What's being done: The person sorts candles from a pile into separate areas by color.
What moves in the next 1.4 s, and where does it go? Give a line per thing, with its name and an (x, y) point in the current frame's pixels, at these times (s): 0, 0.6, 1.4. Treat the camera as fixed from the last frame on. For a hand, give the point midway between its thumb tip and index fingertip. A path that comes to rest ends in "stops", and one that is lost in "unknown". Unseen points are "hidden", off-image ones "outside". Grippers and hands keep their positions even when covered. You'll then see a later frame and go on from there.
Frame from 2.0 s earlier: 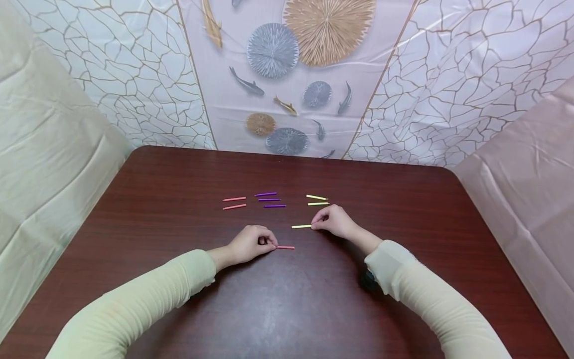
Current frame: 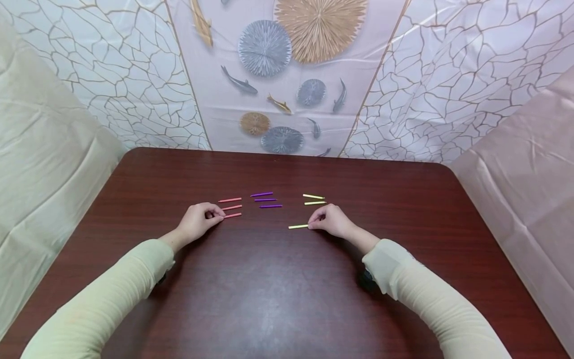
yellow-green candle: hidden (300, 224) (319, 206)
left hand: (229, 218) (231, 210) (260, 215)

